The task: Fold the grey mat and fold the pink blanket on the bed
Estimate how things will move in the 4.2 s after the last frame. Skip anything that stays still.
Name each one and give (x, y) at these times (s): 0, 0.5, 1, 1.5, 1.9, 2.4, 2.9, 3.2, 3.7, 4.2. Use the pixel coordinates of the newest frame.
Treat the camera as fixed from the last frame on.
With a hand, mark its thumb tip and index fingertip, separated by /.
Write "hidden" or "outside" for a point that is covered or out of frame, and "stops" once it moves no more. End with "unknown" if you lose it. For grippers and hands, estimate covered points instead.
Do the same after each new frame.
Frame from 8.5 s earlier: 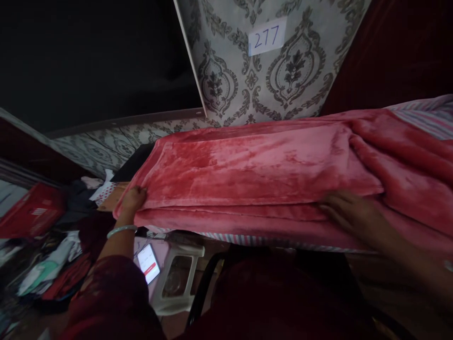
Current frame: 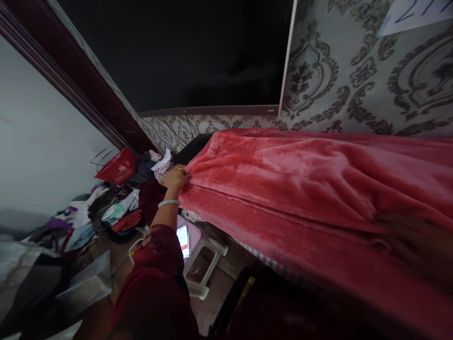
pink fleece blanket: (340, 203) (337, 196) (308, 187) (268, 178) (249, 175) (245, 174) (245, 175) (248, 176) (268, 181) (307, 188)
left hand: (189, 176)/(187, 179) (199, 171)/(196, 165) (219, 184)/(213, 172) (220, 186)/(206, 174) (218, 188)/(206, 174) (217, 188)/(205, 173) (219, 187)/(206, 173) (217, 186)/(206, 174) (214, 184)/(204, 175) (213, 181)/(204, 173)
right hand: (388, 238)/(372, 228) (327, 214)/(312, 196) (291, 184)/(283, 184) (229, 140)/(227, 135) (218, 138)/(219, 136) (220, 135)/(221, 136) (220, 134)/(219, 135) (222, 139)/(219, 133) (237, 138)/(239, 139) (296, 145)/(298, 143)

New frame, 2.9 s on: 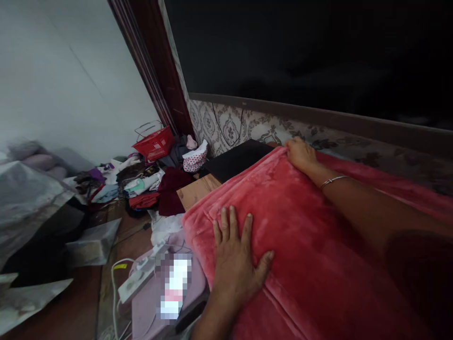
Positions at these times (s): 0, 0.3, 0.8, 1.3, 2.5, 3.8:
pink fleece blanket: (322, 250) (329, 255) (387, 303) outside hidden hidden
left hand: (265, 251)/(250, 215) (263, 247)/(249, 215) (256, 239)/(245, 212) (258, 234)/(244, 208) outside outside
right hand: (287, 149)/(283, 149) (287, 157)/(284, 146) (318, 166)/(318, 167) outside unknown

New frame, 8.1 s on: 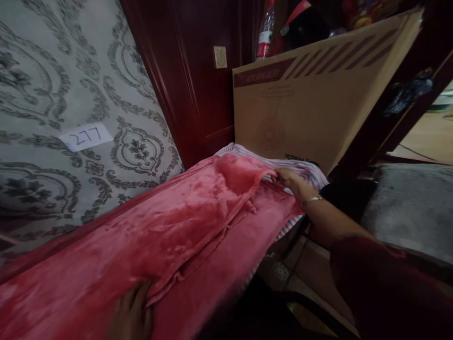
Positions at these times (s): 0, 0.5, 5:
pink fleece blanket: (152, 250) (148, 251) (218, 212)
left hand: (141, 301)/(149, 282) (142, 300)/(150, 282) (231, 158)/(226, 162)

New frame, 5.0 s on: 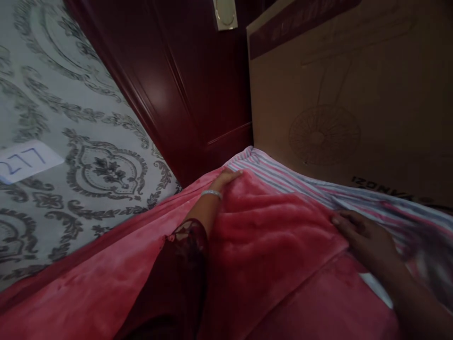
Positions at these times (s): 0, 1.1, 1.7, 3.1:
pink fleece blanket: (216, 274) (236, 263) (215, 286) outside
left hand: (245, 174)/(238, 179) (241, 168)/(237, 171) (225, 174)/(224, 174) outside
right hand: (333, 219)/(331, 217) (329, 222)/(327, 212) (331, 222)/(328, 211) (337, 220)/(336, 208)

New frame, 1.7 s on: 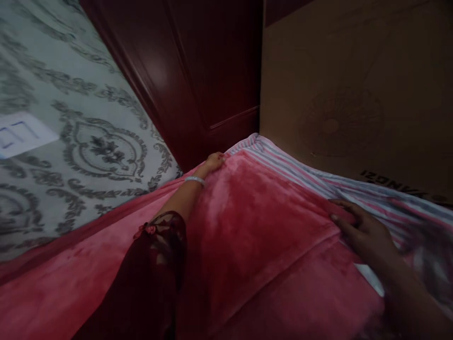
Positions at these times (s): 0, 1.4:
pink fleece blanket: (212, 264) (114, 325)
left hand: (226, 160)/(226, 160) outside/(179, 331)
right hand: (331, 213)/(329, 203) (338, 211)/(338, 200)

